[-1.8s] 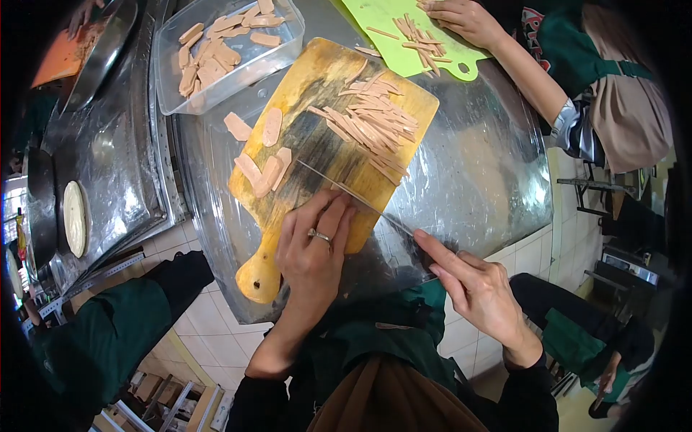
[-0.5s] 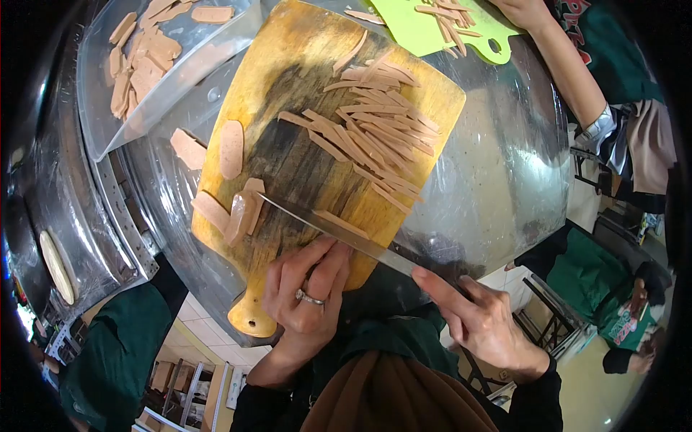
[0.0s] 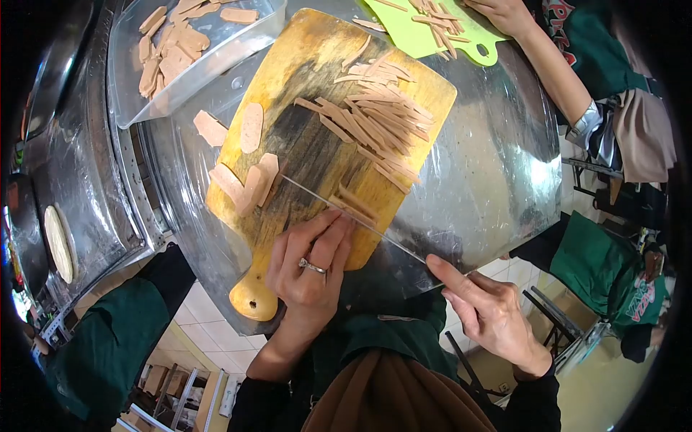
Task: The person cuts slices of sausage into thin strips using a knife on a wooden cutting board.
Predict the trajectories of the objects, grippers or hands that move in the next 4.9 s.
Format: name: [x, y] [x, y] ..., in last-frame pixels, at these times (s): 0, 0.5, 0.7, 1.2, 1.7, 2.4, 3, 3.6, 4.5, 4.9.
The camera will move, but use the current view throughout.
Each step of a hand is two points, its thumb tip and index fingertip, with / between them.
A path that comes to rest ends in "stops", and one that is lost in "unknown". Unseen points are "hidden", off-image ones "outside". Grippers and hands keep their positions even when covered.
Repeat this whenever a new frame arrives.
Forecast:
kitchen knife with black handle: [381, 235] [385, 239] [384, 242] [374, 236] [380, 217] [389, 219] [447, 142] [413, 216] [384, 246] [379, 251]
pink sausage slice: [348, 216] [342, 219] [341, 218] [341, 216] [347, 208] [355, 197] hidden hidden hidden hidden
oval pink sausage slice: [250, 191] [250, 191] [250, 191] [250, 191] [250, 191] [250, 191] [249, 183] [324, 236] [342, 223] [342, 228]
left hand: [342, 227]/[341, 215] [339, 232]/[339, 224] [338, 237]/[339, 223] [340, 233]/[341, 219] [339, 223]/[338, 214] [309, 227]/[301, 220] [254, 191]/[236, 166] [337, 237]/[323, 232] [337, 246]/[337, 227] [333, 247]/[337, 230]
right hand: [445, 297]/[432, 255] [452, 304]/[432, 261] [459, 312]/[429, 263] [449, 298]/[417, 250] [445, 281]/[432, 239] [454, 279]/[437, 245] [493, 227]/[488, 181] [459, 275]/[450, 237] [441, 302]/[429, 269] [447, 316]/[426, 278]

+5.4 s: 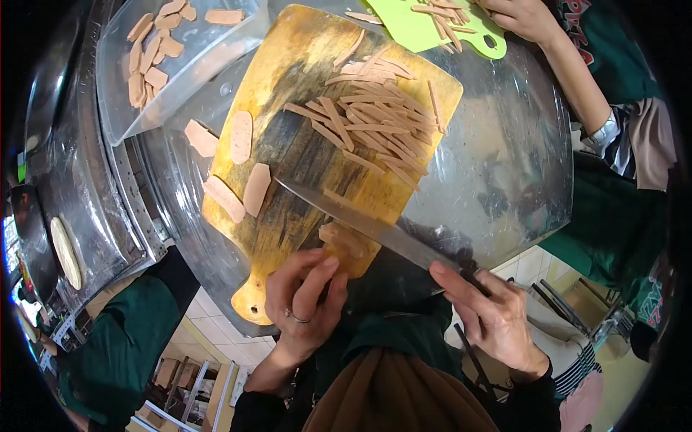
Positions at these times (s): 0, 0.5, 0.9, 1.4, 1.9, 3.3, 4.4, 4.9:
kitchen knife with black handle: [387, 234] [414, 233] [386, 267] [382, 267] [381, 275] [374, 263] [361, 221] [370, 257]
left hand: [342, 271]/[333, 255] [353, 218]/[351, 178] [334, 272]/[339, 252] [338, 270]/[343, 250] [337, 270]/[341, 258] [335, 268]/[340, 256] [330, 269]/[341, 249] [332, 272]/[340, 249]
right hand: [462, 304]/[431, 264] [474, 290]/[448, 267] [450, 330]/[432, 294] [449, 341]/[427, 302] [451, 345]/[425, 305] [448, 329]/[418, 292] [426, 288]/[407, 247] [435, 318]/[417, 285]

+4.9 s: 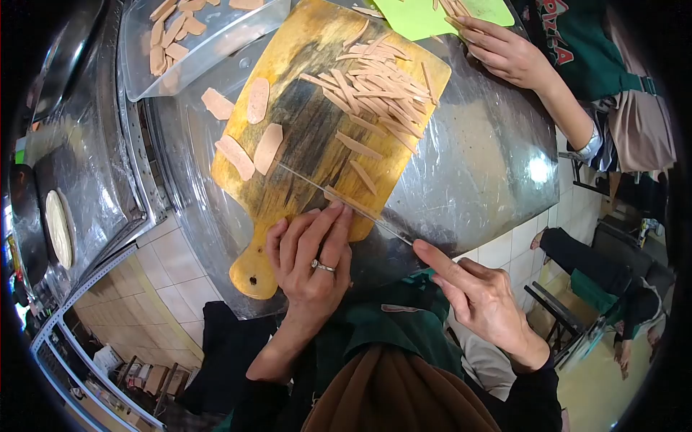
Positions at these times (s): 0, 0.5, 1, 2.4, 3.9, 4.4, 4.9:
kitchen knife with black handle: [373, 218] [359, 208] [377, 177] [452, 156] [422, 215] [417, 215] [416, 212]
left hand: [335, 239]/[344, 210] [332, 233]/[342, 213] [326, 233]/[333, 215] [375, 134]/[371, 119] [328, 217]/[352, 188] [329, 221]/[357, 186] [328, 225]/[352, 192]
right hand: [438, 282]/[420, 239] [437, 263]/[402, 220] [440, 247]/[424, 203] [488, 232]/[486, 192] [466, 271]/[461, 236] [471, 270]/[461, 238] [484, 271]/[469, 236]

